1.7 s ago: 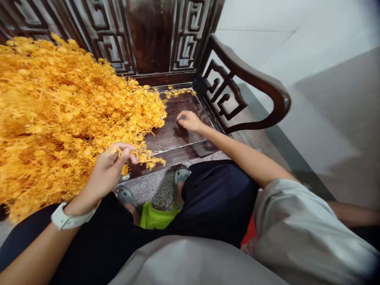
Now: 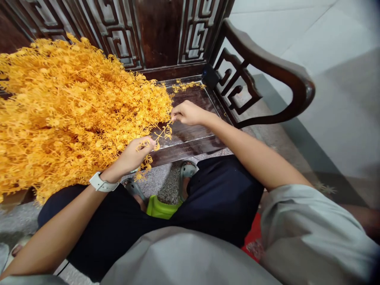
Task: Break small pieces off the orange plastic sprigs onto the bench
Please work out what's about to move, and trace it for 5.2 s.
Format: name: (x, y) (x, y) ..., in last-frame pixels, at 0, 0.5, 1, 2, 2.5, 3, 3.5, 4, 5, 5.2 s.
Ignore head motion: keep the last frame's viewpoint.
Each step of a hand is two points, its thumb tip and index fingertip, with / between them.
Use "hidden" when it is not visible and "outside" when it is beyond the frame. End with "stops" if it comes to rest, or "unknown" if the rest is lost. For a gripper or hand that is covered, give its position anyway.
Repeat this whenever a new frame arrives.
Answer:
orange plastic sprig: (153, 144) (153, 158) (138, 156) (149, 159) (155, 174) (150, 167) (151, 167) (150, 164) (157, 173) (146, 164)
small orange plastic floret: hidden (198, 104) (193, 117) hidden hidden hidden hidden hidden hidden hidden
small orange plastic floret: hidden hidden hidden hidden (189, 121) (201, 110) (201, 109) hidden hidden hidden
small orange plastic floret: hidden hidden hidden hidden hidden hidden hidden hidden (188, 116) (197, 125)
left hand: (159, 143)/(154, 151) (159, 152)/(151, 161) (149, 147)/(146, 154) (156, 154)/(155, 161) (167, 171)/(155, 180) (160, 161)/(156, 170) (162, 162)/(157, 171) (159, 155)/(158, 163) (165, 166)/(159, 177) (154, 160)/(151, 170)
right hand: (177, 118)/(176, 122) (197, 109)/(196, 110) (196, 118)/(197, 114) (163, 138)/(152, 135) (184, 123)/(190, 124) (197, 116)/(201, 113) (205, 124)/(201, 117) (184, 130)/(179, 123) (188, 117)/(189, 117) (195, 124)/(199, 126)

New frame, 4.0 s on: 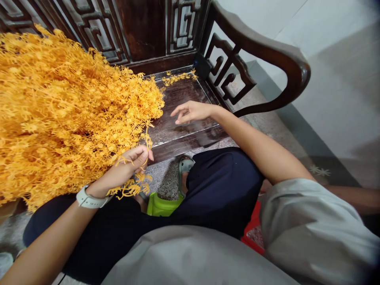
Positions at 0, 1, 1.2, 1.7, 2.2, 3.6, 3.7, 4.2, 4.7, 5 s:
orange plastic sprig: (141, 164) (148, 173) (136, 165) (134, 169) (137, 170) (138, 171) (135, 176) (125, 163) (137, 154) (135, 149)
small orange plastic floret: hidden (180, 110) (190, 119) (182, 105) hidden hidden hidden hidden hidden hidden
small orange plastic floret: hidden hidden hidden hidden hidden (173, 113) (183, 109) (175, 97) stops
left hand: (150, 154)/(150, 162) (157, 165)/(151, 177) (144, 160)/(142, 171) (141, 157)/(139, 169) (145, 160)/(142, 172) (151, 170)/(142, 183) (142, 167)/(135, 182) (130, 146)/(129, 160) (123, 135)/(133, 139) (128, 133)/(129, 131)
right hand: (176, 125)/(171, 118) (180, 111)/(181, 111) (188, 118)/(192, 119) (194, 113)/(194, 113) (187, 115)/(185, 106) (174, 121)/(181, 120) (182, 116)/(187, 117) (190, 107)/(194, 113) (166, 123)/(170, 126) (134, 145)/(146, 143)

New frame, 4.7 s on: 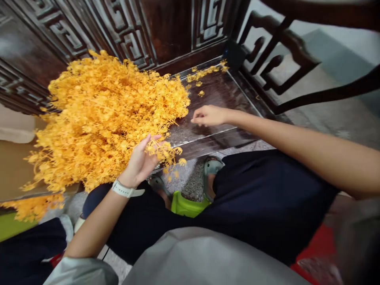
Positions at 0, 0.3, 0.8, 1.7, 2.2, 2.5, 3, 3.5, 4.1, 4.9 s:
orange plastic sprig: (163, 152) (161, 147) (168, 146) (168, 143) (148, 153) (159, 153) (168, 152) (170, 140) (170, 153) (161, 162)
left hand: (151, 134)/(159, 138) (155, 133)/(156, 130) (155, 134)/(155, 138) (165, 147)/(158, 141) (145, 150)/(140, 146) (157, 148)/(154, 146) (165, 140)/(160, 144) (172, 142)/(170, 137) (177, 146)/(175, 158) (169, 160)/(164, 170)
right hand: (191, 121)/(195, 124) (161, 144)/(171, 141) (168, 117)/(182, 121) (177, 98)/(183, 100) (217, 75)/(214, 85) (205, 80)/(208, 87) (158, 140)/(167, 136) (166, 110)/(174, 111) (159, 104)/(177, 114) (215, 90)/(222, 97)

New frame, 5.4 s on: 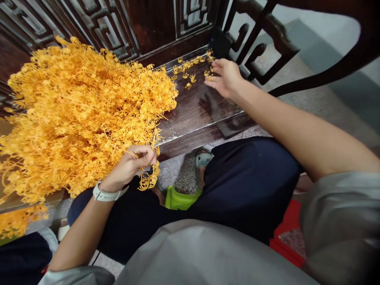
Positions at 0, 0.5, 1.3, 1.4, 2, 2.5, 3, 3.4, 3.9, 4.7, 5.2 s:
orange plastic sprig: (151, 160) (147, 158) (148, 151) (150, 167) (148, 153) (143, 147) (137, 162) (140, 153) (145, 142) (157, 144) (175, 156)
left hand: (157, 154)/(153, 166) (140, 137)/(137, 154) (151, 151)/(144, 162) (144, 151)/(142, 164) (131, 130)/(133, 138) (134, 131)/(135, 142) (120, 135)/(123, 147) (124, 130)/(128, 140) (114, 125)/(122, 131) (164, 159)/(155, 172) (175, 172)/(167, 180)
right hand: (217, 64)/(210, 67) (190, 72)/(190, 76) (170, 82)/(176, 85) (194, 68)/(196, 73) (168, 110)/(174, 114) (136, 130)/(154, 133) (179, 109)/(186, 107) (190, 68)/(195, 74) (140, 134)/(157, 136) (149, 88)/(156, 94) (153, 102)/(159, 107)

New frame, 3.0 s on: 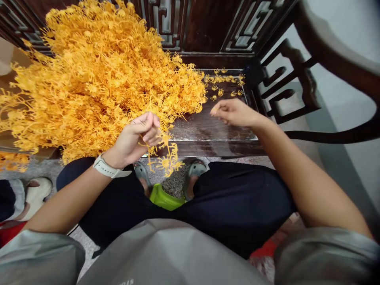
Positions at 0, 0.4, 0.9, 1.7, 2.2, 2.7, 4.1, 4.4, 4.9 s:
orange plastic sprig: (163, 146) (167, 139) (173, 131) (180, 136) (192, 154) (176, 147) (179, 103) (186, 103) (182, 98)
left hand: (158, 114)/(156, 127) (159, 111)/(163, 122) (150, 103)/(159, 111) (191, 153)/(173, 162) (193, 169)/(182, 174) (185, 163)/(172, 170) (194, 87)/(174, 104) (200, 96)/(181, 115) (197, 95)/(179, 109)
right hand: (208, 113)/(214, 113) (237, 80)/(235, 87) (176, 121)/(186, 129) (188, 82)/(194, 90) (186, 96)/(191, 103) (210, 79)/(210, 86) (188, 72)/(199, 94) (186, 75)/(196, 96) (180, 70)/(194, 93)

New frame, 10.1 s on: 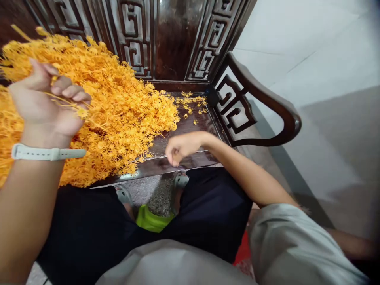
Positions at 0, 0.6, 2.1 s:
orange plastic sprig: (62, 95) (129, 112) (82, 95)
small orange plastic floret: hidden (168, 137) (170, 212)
left hand: (26, 52)/(45, 76) (123, 95)/(124, 102) (100, 88)/(96, 91)
right hand: (177, 169)/(175, 166) (160, 143)/(156, 141) (186, 222)/(181, 208)

